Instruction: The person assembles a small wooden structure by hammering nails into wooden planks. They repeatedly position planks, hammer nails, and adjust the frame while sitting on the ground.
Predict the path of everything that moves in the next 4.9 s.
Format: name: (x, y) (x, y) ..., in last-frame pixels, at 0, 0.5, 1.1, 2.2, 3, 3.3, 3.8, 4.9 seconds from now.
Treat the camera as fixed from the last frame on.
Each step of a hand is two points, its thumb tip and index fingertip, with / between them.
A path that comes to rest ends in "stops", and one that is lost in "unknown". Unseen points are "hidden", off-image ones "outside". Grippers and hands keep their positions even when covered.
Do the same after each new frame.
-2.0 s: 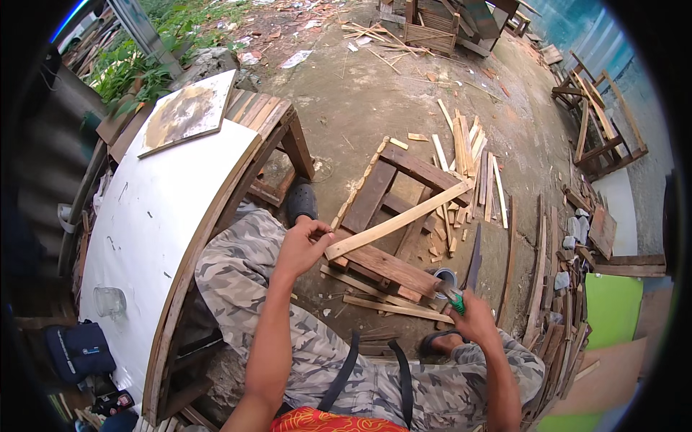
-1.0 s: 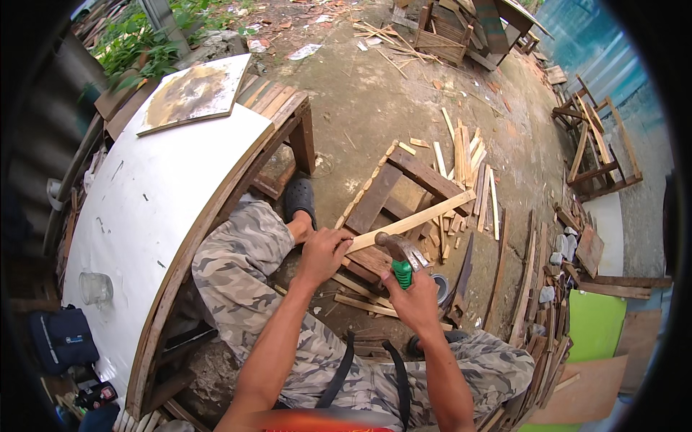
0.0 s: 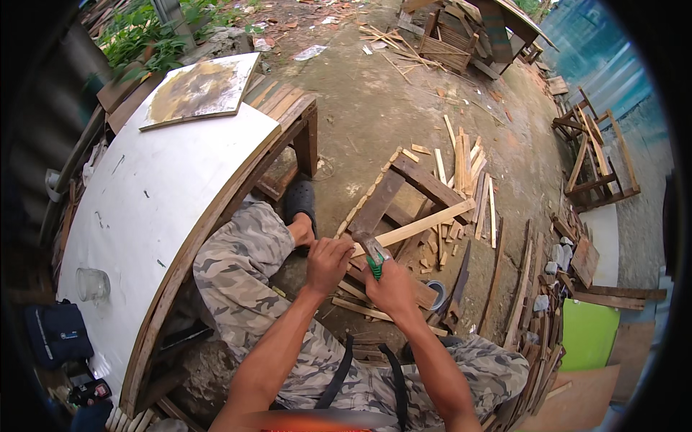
claw hammer with green and yellow handle: (376, 262) (379, 260) (376, 262) (377, 260) (376, 273) (373, 268) (382, 263) (383, 282)
left hand: (351, 251)/(350, 244) (351, 251)/(351, 246) (351, 252)/(350, 246) (348, 251)/(349, 243) (332, 227)/(336, 242) (333, 225)/(335, 239) stops
right hand: (364, 266)/(375, 259) (366, 266)/(377, 257) (365, 265)/(375, 257) (367, 266)/(376, 260) (370, 277)/(375, 274) (368, 268)/(373, 264) (373, 266)/(380, 266) (368, 277)/(375, 271)

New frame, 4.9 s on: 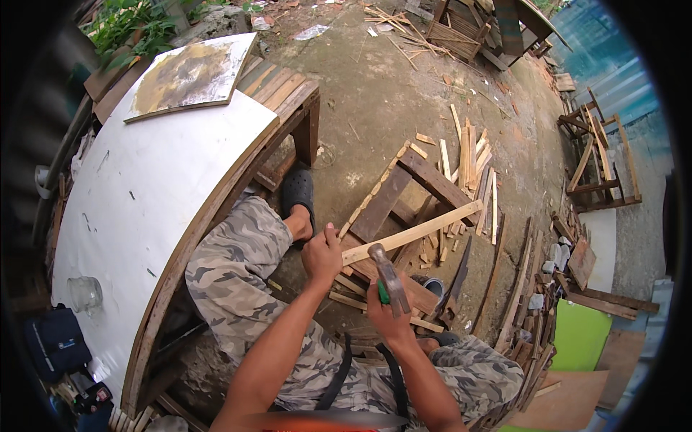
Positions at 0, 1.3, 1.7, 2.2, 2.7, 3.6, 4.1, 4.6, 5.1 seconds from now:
claw hammer with green and yellow handle: (386, 287) (387, 275) (398, 274) (381, 287) (382, 269) (371, 268) (361, 265) (389, 299) (422, 321)
left hand: (330, 225)/(335, 232) (329, 224)/(337, 231) (328, 224)/(337, 231) (326, 224)/(335, 232) (324, 224)/(333, 231) (321, 222)/(329, 228) (320, 222)/(327, 227) (345, 234)/(333, 220) (383, 258)/(378, 225)
right hand: (371, 282)/(378, 276) (375, 281)/(384, 277) (384, 276)/(389, 272) (370, 279)/(377, 270) (372, 276)/(379, 270) (361, 277)/(369, 271) (357, 277)/(365, 269) (384, 307)/(390, 296) (414, 324)/(417, 321)

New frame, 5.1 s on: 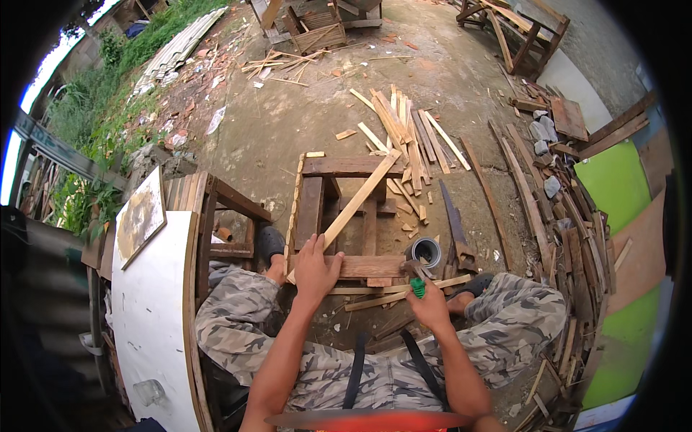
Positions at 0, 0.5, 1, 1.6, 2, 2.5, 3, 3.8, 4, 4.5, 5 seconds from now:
claw hammer with green and yellow handle: (417, 285) (415, 289) (413, 290) (421, 286) (413, 272) (415, 271) (443, 277) (420, 274) (415, 273) (419, 269) (450, 274)
small wooden stool with slatted top: (348, 219) (347, 220) (346, 223) (347, 223) (348, 221) (351, 221) (354, 221) (347, 220) (345, 220) (346, 222) (379, 210)
long pale wooden slat: (348, 213) (350, 208) (352, 202) (351, 207) (351, 204) (347, 208) (345, 210) (341, 213) (339, 215) (342, 218) (388, 222)
left hand: (341, 255)/(319, 233) (351, 220)/(339, 221) (354, 220)/(333, 229) (351, 219)/(337, 222) (360, 210)/(341, 212) (340, 252)/(328, 223) (406, 262)/(386, 250) (284, 221)/(282, 230) (277, 242)/(300, 253) (291, 273)/(310, 270) (311, 255)/(331, 248)
right hand: (409, 293)/(414, 288) (406, 292)/(411, 287) (404, 291)/(408, 288) (400, 287)/(402, 288) (394, 271)/(397, 268) (398, 268)/(401, 270) (431, 268)/(432, 270) (401, 273)/(406, 267) (394, 272)/(403, 264) (401, 270)/(405, 265) (435, 278)/(443, 272)

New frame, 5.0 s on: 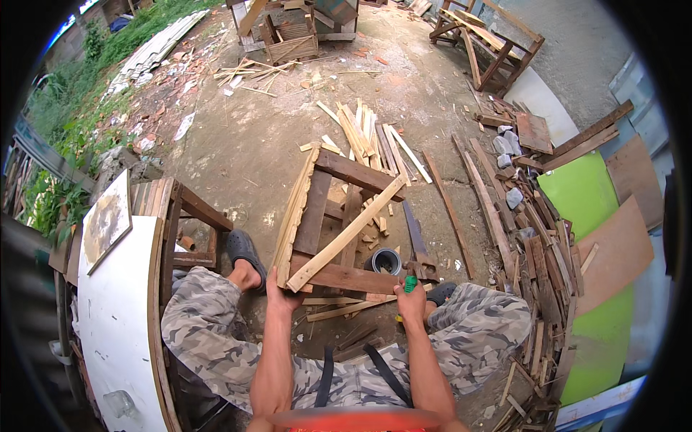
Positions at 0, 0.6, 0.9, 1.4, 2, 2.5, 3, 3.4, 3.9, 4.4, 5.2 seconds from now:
claw hammer with green and yellow handle: (411, 283) (440, 214) (441, 197) (419, 198) (407, 198) (409, 229) (403, 224) (409, 219) (399, 221) (380, 235) (341, 242)
small wooden stool with slatted top: (339, 221) (349, 222) (360, 222) (342, 202) (317, 196) (314, 214) (313, 217) (313, 214) (312, 214) (305, 207) (297, 207)
long pale wooden slat: (348, 233) (367, 268) (366, 274) (333, 250) (313, 248) (301, 266) (306, 276) (303, 274) (301, 279) (325, 255) (361, 219)
left hand: (273, 265)/(292, 258) (286, 239)/(298, 237) (284, 222)/(295, 225) (266, 182)/(276, 189) (258, 181)/(265, 187) (257, 186)/(264, 195) (257, 195)/(264, 205) (264, 193)/(261, 209) (271, 188)/(267, 209) (257, 183)/(239, 196) (249, 218)/(240, 240)
right hand: (395, 287)/(403, 281) (427, 212)/(425, 213) (429, 194)/(435, 199) (407, 190)/(409, 197) (400, 184)/(392, 195) (404, 215)/(391, 224) (392, 209)/(383, 219) (395, 204)/(392, 213) (382, 208)/(378, 215) (363, 234)/(369, 236) (317, 235)/(330, 243)

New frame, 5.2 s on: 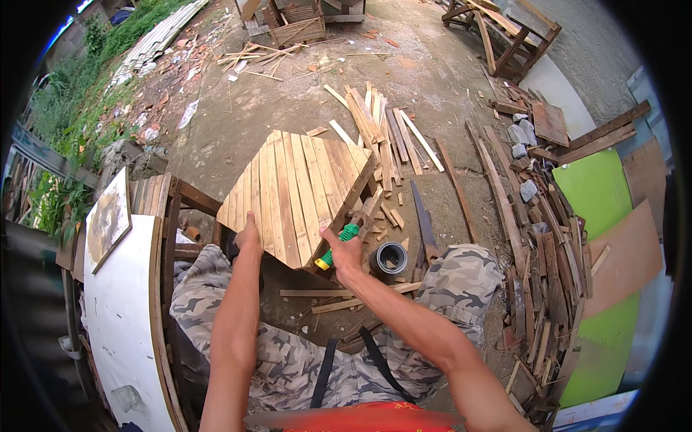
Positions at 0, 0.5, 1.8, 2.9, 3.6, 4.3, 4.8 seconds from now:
claw hammer with green and yellow handle: (346, 235) (336, 281) (375, 223) (372, 259) (422, 250) (442, 221) (446, 211)
small wooden stool with slatted top: (299, 201) (302, 197) (289, 200) (294, 208) (309, 215) (310, 218) (313, 218)
long pale wooden slat: (368, 211) (376, 198) hidden hidden hidden hidden hidden
left hand: (252, 209)/(244, 231) (255, 189)/(240, 194) (277, 210)/(247, 200) (298, 224)/(267, 201) (338, 287)/(328, 292) (303, 266)/(306, 262) (289, 236)/(290, 239)
right hand: (321, 228)/(335, 236) (322, 275)/(325, 282) (357, 227)/(373, 226) (352, 260)/(368, 263) (408, 258)/(421, 254) (435, 233)/(448, 233) (438, 220)/(450, 220)

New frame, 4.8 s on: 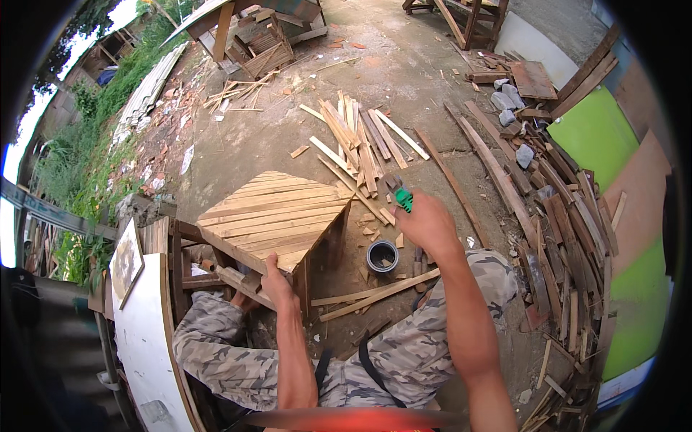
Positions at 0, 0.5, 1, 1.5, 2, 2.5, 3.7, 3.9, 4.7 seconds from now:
claw hammer with green and yellow handle: (403, 199) (419, 205) (441, 206) (444, 201) (394, 190) (366, 222) (398, 230) (416, 237) (398, 312)
small wooden stool with slatted top: (276, 232) (294, 213) (302, 200) (318, 198) (287, 212) (275, 231) (288, 234) stops
left hand: (270, 252)/(277, 255) (321, 198)/(299, 217) (350, 225)/(322, 218) (297, 176)/(280, 191) (242, 205)/(243, 223) (230, 234)/(236, 247) (287, 241)/(261, 227) (332, 241)/(315, 234) (317, 265)/(333, 282)
right hand: (395, 210)/(412, 207) (409, 214)/(426, 211) (430, 214)/(446, 212) (433, 208)/(449, 207) (378, 200)/(392, 205) (347, 230)/(357, 227) (382, 232)/(390, 233) (402, 238)/(409, 241) (397, 311)/(399, 311)

